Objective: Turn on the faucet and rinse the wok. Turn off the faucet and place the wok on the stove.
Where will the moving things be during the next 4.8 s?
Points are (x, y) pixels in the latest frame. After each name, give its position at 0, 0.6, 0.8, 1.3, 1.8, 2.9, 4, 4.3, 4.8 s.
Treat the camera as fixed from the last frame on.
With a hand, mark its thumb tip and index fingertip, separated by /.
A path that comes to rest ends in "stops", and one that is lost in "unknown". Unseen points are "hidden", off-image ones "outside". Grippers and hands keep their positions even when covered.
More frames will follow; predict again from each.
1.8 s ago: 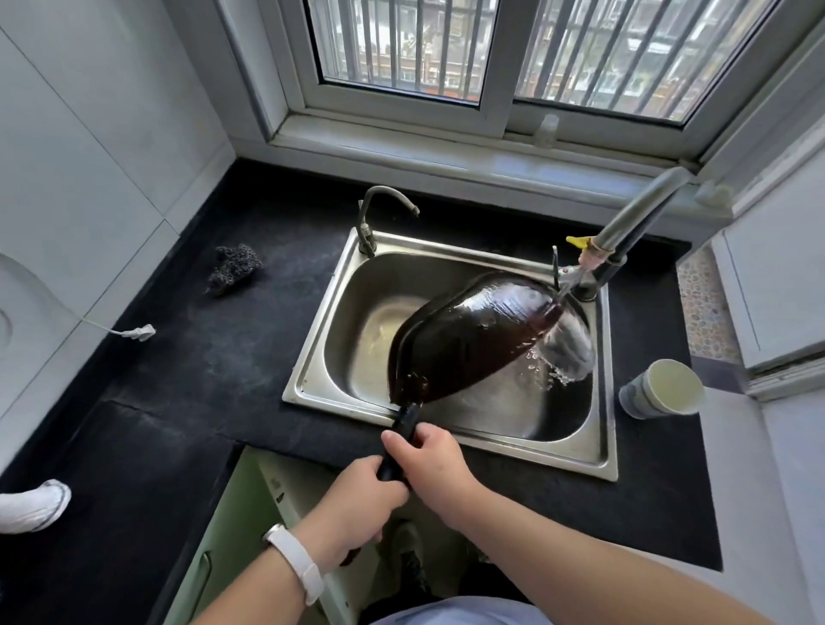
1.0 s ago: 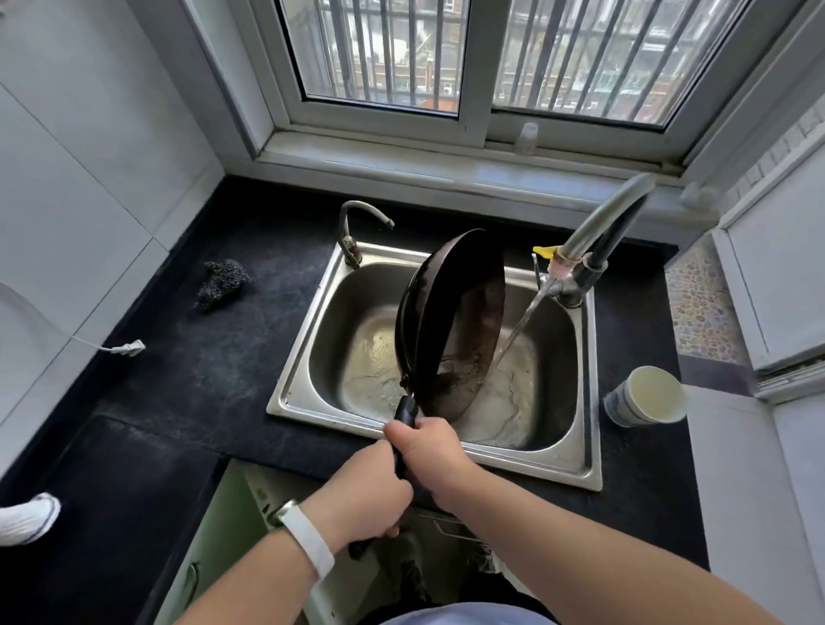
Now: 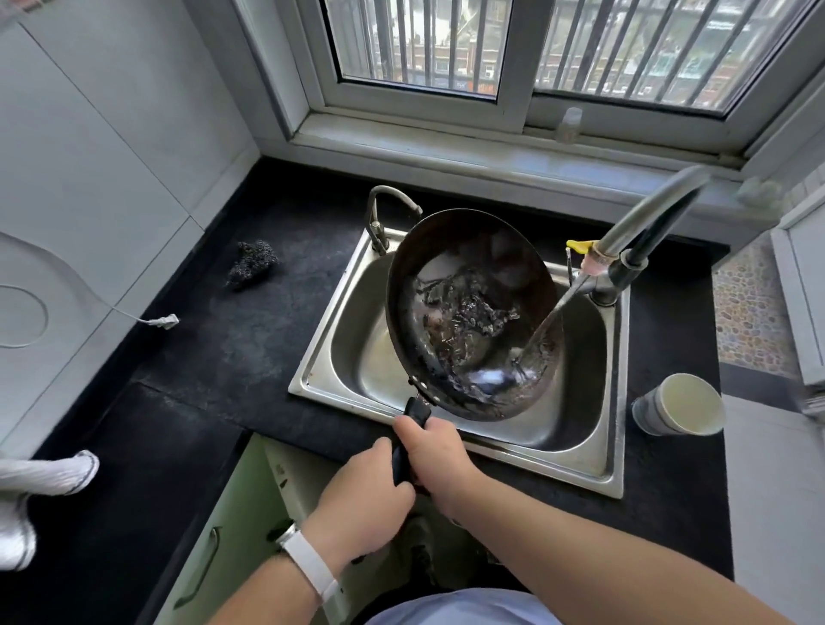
dark wok with black handle: (473, 314) (469, 301) (469, 284) (462, 269) (467, 267) (491, 213) (491, 176) (488, 188) (470, 229)
chrome faucet lever: (570, 267) (570, 267) (570, 267) (570, 267) (570, 267) (587, 278) (586, 277) stops
left hand: (405, 481)/(396, 475) (392, 466)/(383, 464) (380, 465)/(371, 461) (362, 452)/(352, 441) (370, 441)/(360, 431) (412, 395)/(403, 397) (471, 394)/(459, 401) (477, 412)/(465, 423) (475, 462)/(475, 457)
right hand: (394, 427)/(413, 439) (382, 417)/(394, 431) (371, 412)/(386, 424) (353, 401)/(360, 414) (361, 389)/(368, 406) (581, 296)/(581, 279) (588, 307)/(589, 291) (517, 392)/(517, 411) (416, 407)/(439, 421)

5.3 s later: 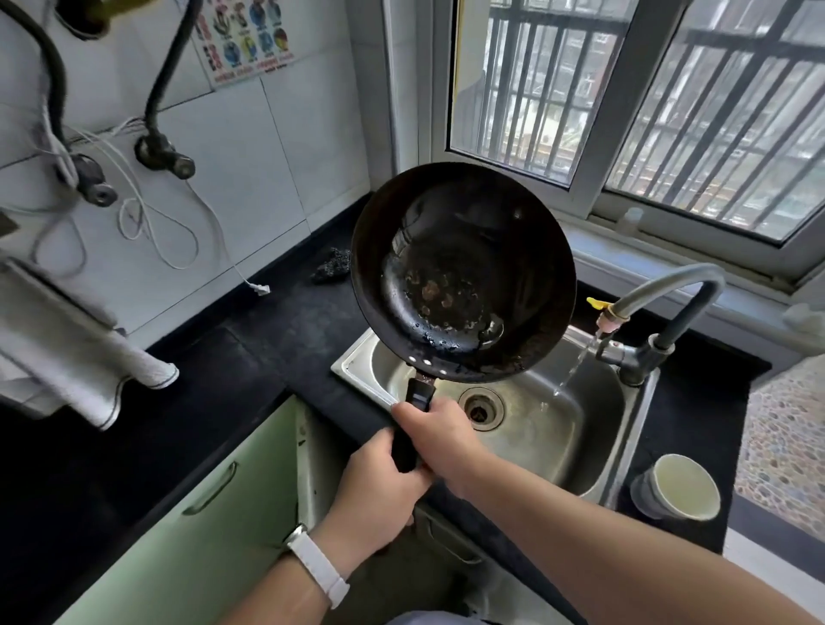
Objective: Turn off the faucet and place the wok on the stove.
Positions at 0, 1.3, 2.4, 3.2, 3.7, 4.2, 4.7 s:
dark wok with black handle: (463, 273) (132, 411) outside hidden hidden hidden hidden
left hand: (430, 462)/(426, 450) outside outside unknown
right hand: (395, 411)/(408, 424) (114, 622)/outside outside unknown

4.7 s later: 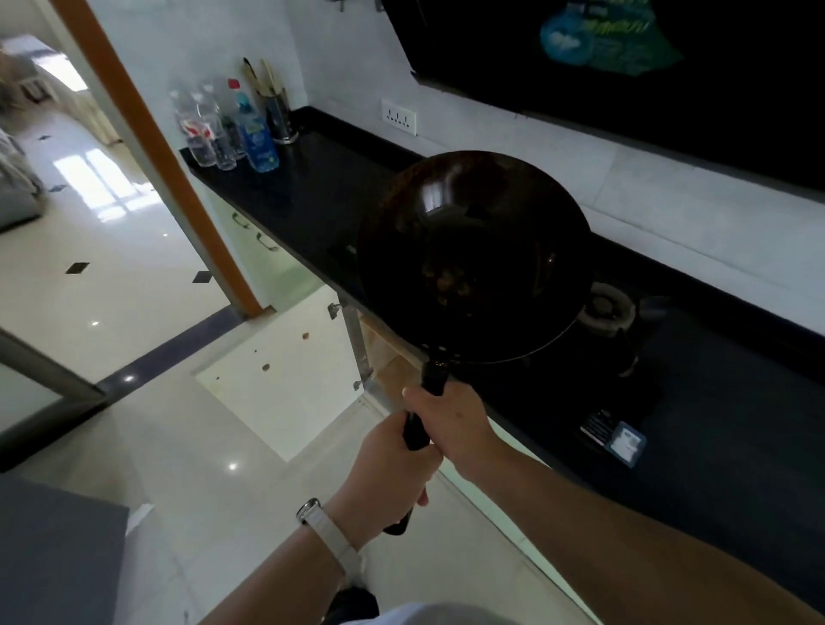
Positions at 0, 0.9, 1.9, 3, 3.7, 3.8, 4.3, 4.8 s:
dark wok with black handle: (474, 258) (397, 176) (442, 171) (436, 160) (433, 161) (433, 160) (428, 162) (423, 158)
left hand: (429, 450)/(433, 448) (333, 297)/(329, 292) (387, 252)/(388, 248) (385, 233)/(385, 230) (378, 229)/(378, 231) (378, 226)/(378, 230) (365, 225)/(365, 226) (365, 220)/(366, 222)
right hand: (408, 391)/(416, 409) (335, 272)/(343, 283) (384, 232)/(388, 248) (384, 217)/(387, 232) (377, 210)/(377, 225) (377, 208)/(377, 223) (367, 205)/(366, 222) (370, 199)/(367, 222)

